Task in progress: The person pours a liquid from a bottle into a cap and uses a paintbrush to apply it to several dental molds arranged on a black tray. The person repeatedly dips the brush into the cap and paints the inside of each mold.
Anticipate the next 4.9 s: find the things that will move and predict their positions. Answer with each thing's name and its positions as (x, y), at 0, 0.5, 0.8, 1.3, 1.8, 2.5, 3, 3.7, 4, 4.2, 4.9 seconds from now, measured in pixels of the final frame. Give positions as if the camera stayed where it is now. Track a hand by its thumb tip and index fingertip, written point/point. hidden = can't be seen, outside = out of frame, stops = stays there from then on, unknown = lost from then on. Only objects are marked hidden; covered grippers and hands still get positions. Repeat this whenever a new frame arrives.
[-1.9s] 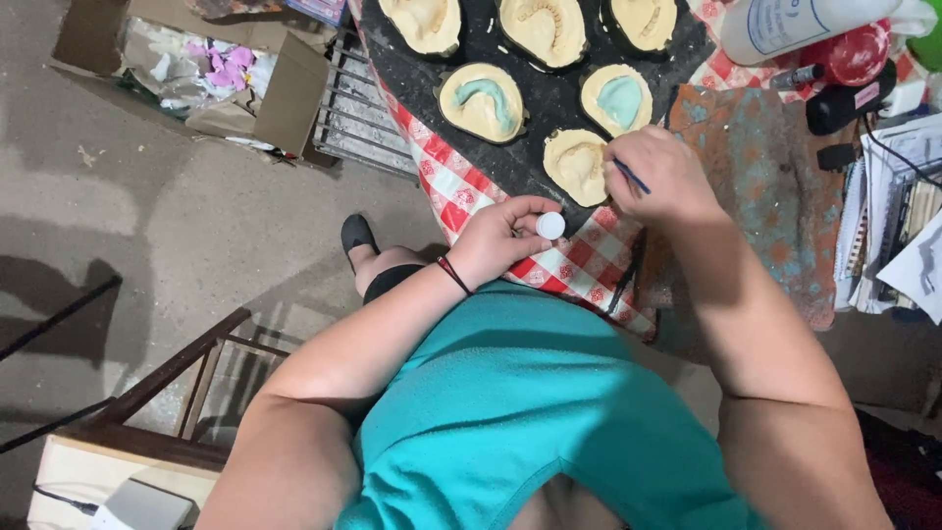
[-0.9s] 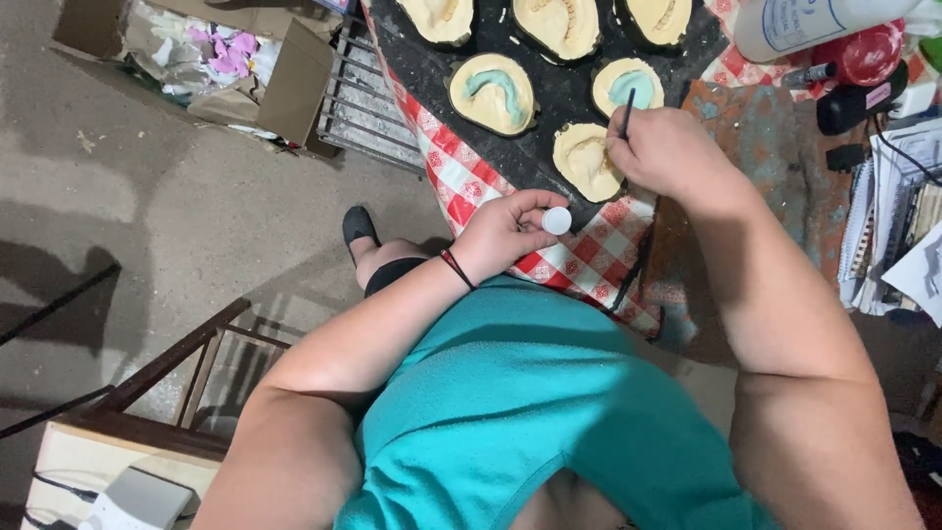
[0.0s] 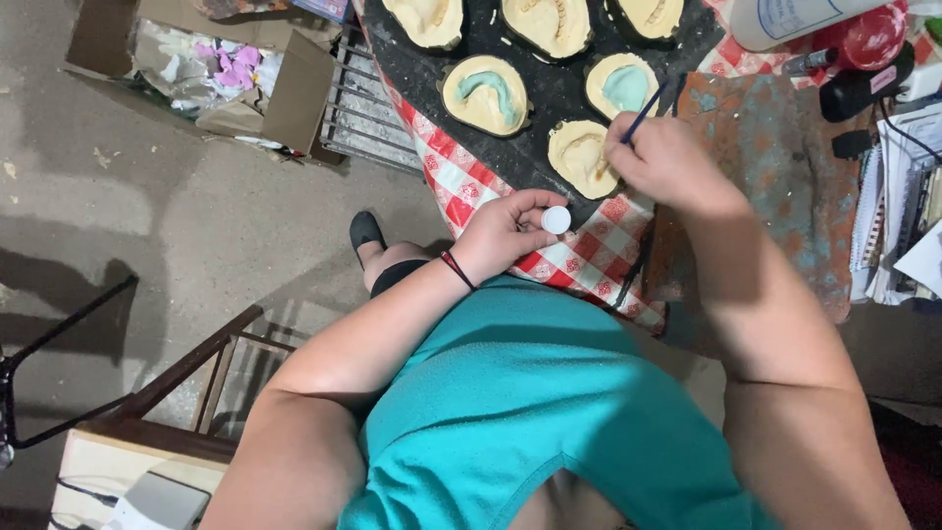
small white bottle cap: (556, 219) (558, 219) (560, 220) (562, 224) (561, 214) (559, 212) (556, 211) (555, 211) (547, 205) (533, 199) (515, 197)
blue-handled paintbrush: (630, 130) (672, 128) (703, 133) (697, 130) (696, 210) (678, 228) (639, 134) (635, 140) (732, 124) (743, 119) (643, 188)
left hand: (555, 240)/(564, 201) (556, 239)/(568, 202) (557, 240)/(569, 204) (558, 245)/(569, 210) (558, 236)/(568, 197) (556, 232)/(565, 197) (552, 231)/(561, 197) (550, 231)/(559, 196) (545, 224)/(550, 188) (536, 214)/(538, 187) (505, 212)/(518, 183)
right hand: (615, 144)/(611, 155) (646, 142)/(641, 155) (664, 140)/(655, 146) (658, 134)/(648, 129) (663, 191)/(649, 187) (626, 208)/(616, 206) (615, 136)/(613, 139) (616, 142)/(613, 150) (692, 130)/(687, 118) (742, 122)/(794, 81) (634, 176)/(618, 174)

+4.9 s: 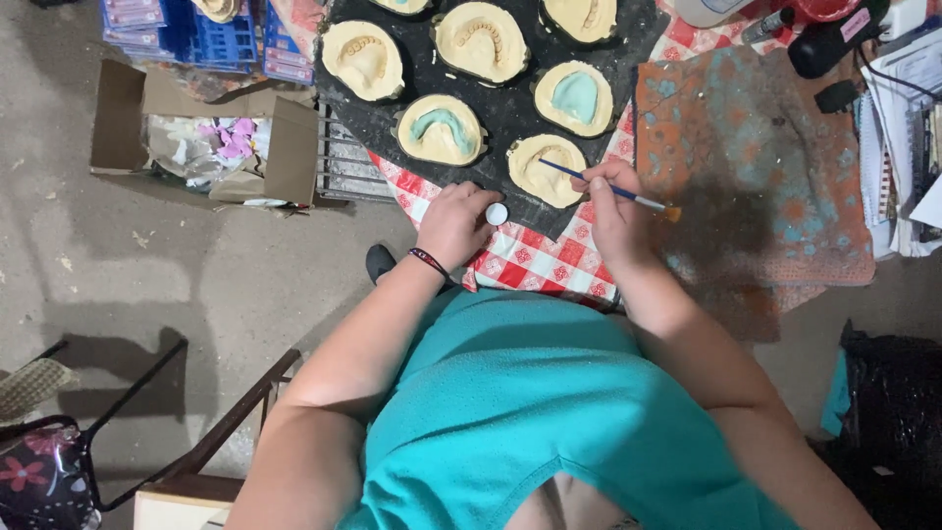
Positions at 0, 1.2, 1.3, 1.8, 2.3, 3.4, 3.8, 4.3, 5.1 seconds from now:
small white bottle cap: (496, 213) (496, 213) (497, 212) (497, 212) (496, 212) (514, 216) (522, 220) (525, 237) (523, 254)
blue-handled paintbrush: (609, 187) (604, 184) (602, 184) (595, 190) (654, 185) (578, 277) (578, 278) (601, 218) (592, 152)
left hand: (489, 229)/(496, 200) (490, 228)/(496, 199) (490, 228)/(496, 199) (491, 229)/(496, 199) (491, 228)/(498, 200) (520, 237)/(517, 204) (523, 240)/(525, 206) (523, 254)/(528, 222) (523, 273)/(528, 241)
right hand: (598, 176)/(583, 177) (590, 174)/(581, 174) (590, 176)/(579, 176) (583, 180)/(573, 179) (618, 175)/(611, 171) (555, 262)/(548, 248) (559, 260)/(549, 248) (585, 198)/(575, 197) (578, 164)/(575, 167)

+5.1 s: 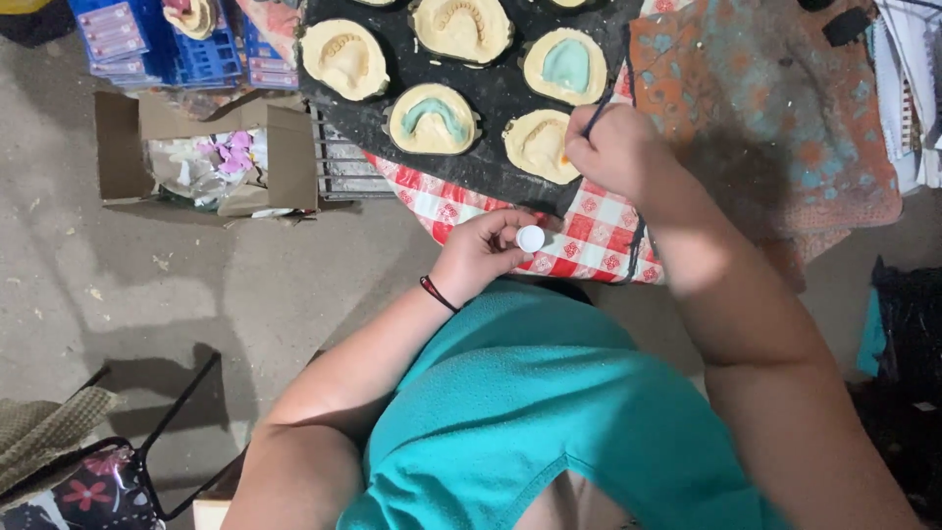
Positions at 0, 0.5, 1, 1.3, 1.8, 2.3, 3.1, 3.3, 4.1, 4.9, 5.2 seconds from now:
blue-handled paintbrush: (589, 125) (611, 141) (584, 112) (591, 107) (608, 117) (610, 129) (609, 166) (579, 167) (615, 150) (637, 107) (647, 108)
right hand: (575, 140)/(573, 143) (587, 136)/(578, 143) (567, 118)/(564, 119) (571, 116)/(571, 119) (582, 120)/(580, 130) (582, 133)/(579, 143) (578, 164)/(572, 172) (555, 165)/(544, 161) (590, 159)/(578, 167) (609, 111)/(605, 126) (624, 106)/(612, 111)

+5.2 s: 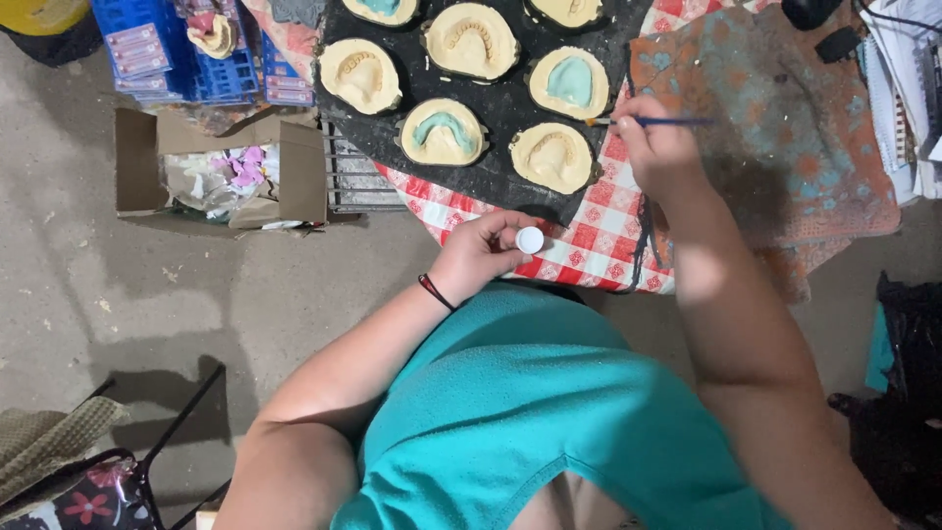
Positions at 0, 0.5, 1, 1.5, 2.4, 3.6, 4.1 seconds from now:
blue-handled paintbrush: (648, 121) (614, 258) (591, 144) (598, 117) (631, 181) (597, 183) (637, 182)
left hand: (528, 257)/(535, 226) (532, 246)/(531, 210) (518, 248)/(519, 215) (521, 250)/(522, 222) (519, 258)/(523, 224) (517, 261)/(519, 227) (521, 252)/(521, 218)
right hand: (626, 119)/(614, 124) (575, 247)/(561, 239) (557, 149)/(547, 144) (566, 127)/(554, 127) (600, 175)/(599, 183) (566, 177)/(558, 177) (602, 179)/(595, 183)

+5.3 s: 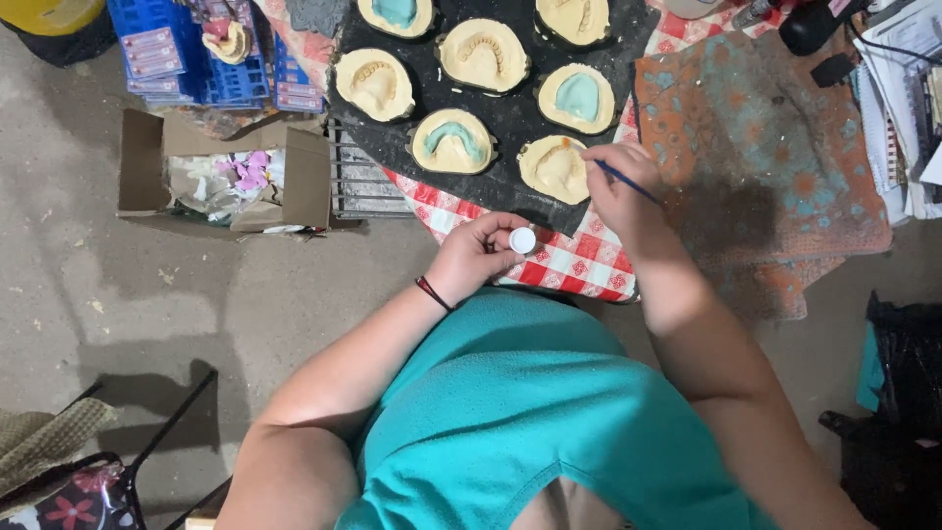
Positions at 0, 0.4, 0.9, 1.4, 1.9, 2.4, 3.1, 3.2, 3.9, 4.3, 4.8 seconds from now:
blue-handled paintbrush: (611, 171) (601, 199) (593, 197) (587, 132) (576, 121) (584, 123) (626, 131) (627, 130) (633, 212) (601, 275) (591, 223)
right hand: (593, 158)/(581, 154) (587, 179)/(577, 175) (584, 175)/(577, 173) (575, 145)/(585, 146) (569, 144)/(586, 152) (575, 148)/(585, 154) (599, 154)/(594, 161) (603, 150)/(597, 158) (610, 200)/(602, 200) (564, 260)/(553, 252) (575, 214)/(564, 225)

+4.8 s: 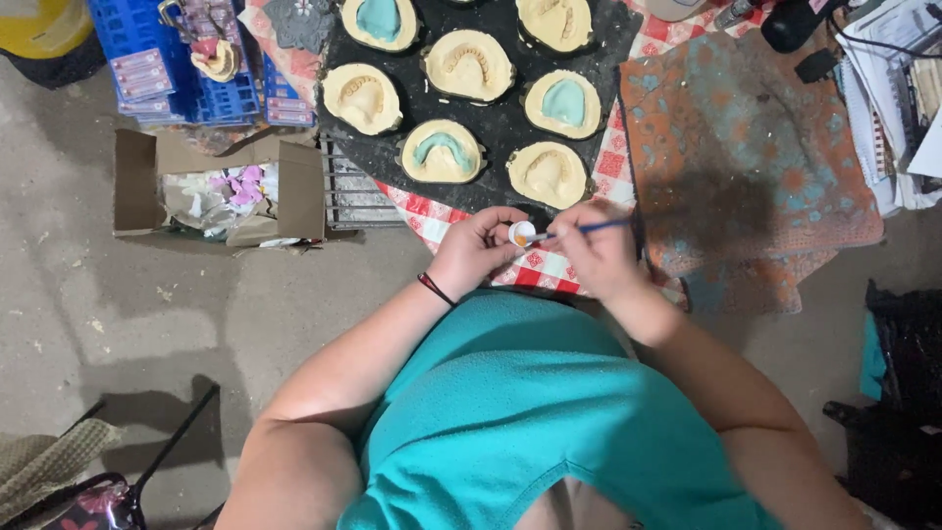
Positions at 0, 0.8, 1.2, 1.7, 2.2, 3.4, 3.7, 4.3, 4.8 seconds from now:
small white bottle cap: (521, 234) (508, 223) (510, 223) (515, 222) (518, 220) (533, 196) (522, 188) (525, 201) (526, 207)
blue-handled paintbrush: (578, 230) (565, 44) (595, 49) (630, 122) (630, 144) (621, 199) (669, 135) (594, 76) (611, 71)
left hand: (523, 254)/(523, 220) (510, 240)/(511, 209) (512, 241)/(513, 209) (520, 244)/(518, 209) (523, 242)/(521, 207) (538, 212)/(533, 182) (530, 203)/(518, 171) (532, 220)/(526, 190) (531, 226)/(527, 194)
right hand: (562, 221)/(551, 232) (560, 64)/(549, 79) (585, 55)/(572, 69) (599, 110)/(594, 118) (602, 135)/(600, 145) (582, 187)/(560, 201) (629, 136)/(608, 142) (571, 89)/(581, 111) (581, 80)/(574, 97)

